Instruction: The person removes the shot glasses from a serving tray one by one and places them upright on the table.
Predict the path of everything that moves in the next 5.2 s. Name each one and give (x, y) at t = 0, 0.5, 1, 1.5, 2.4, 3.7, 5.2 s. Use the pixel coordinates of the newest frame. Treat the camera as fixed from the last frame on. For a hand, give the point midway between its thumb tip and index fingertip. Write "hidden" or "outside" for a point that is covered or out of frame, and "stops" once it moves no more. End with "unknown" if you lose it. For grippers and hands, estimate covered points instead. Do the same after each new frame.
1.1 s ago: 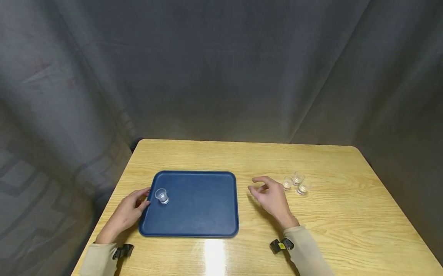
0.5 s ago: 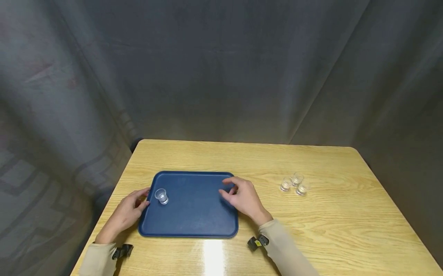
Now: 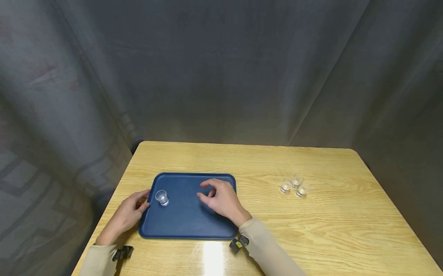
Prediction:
clear shot glass: (162, 198) (162, 198) (162, 198) (162, 196) (162, 197) (167, 195) (187, 193)
right hand: (201, 192) (181, 196) (170, 197) (162, 197) (160, 197) (166, 196) (187, 195)

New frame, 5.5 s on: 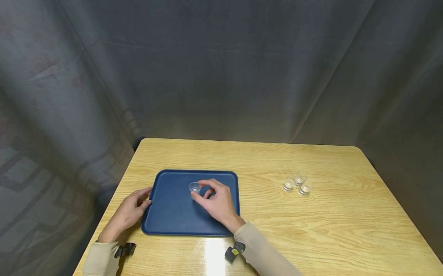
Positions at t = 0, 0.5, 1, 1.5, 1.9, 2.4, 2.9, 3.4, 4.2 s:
clear shot glass: (195, 189) (209, 190) (222, 189) (238, 188) (253, 189) (272, 191) (288, 192) (296, 192) (297, 193)
right hand: (195, 191) (209, 190) (224, 189) (242, 188) (258, 187) (279, 187) (297, 190) (303, 190) (305, 192)

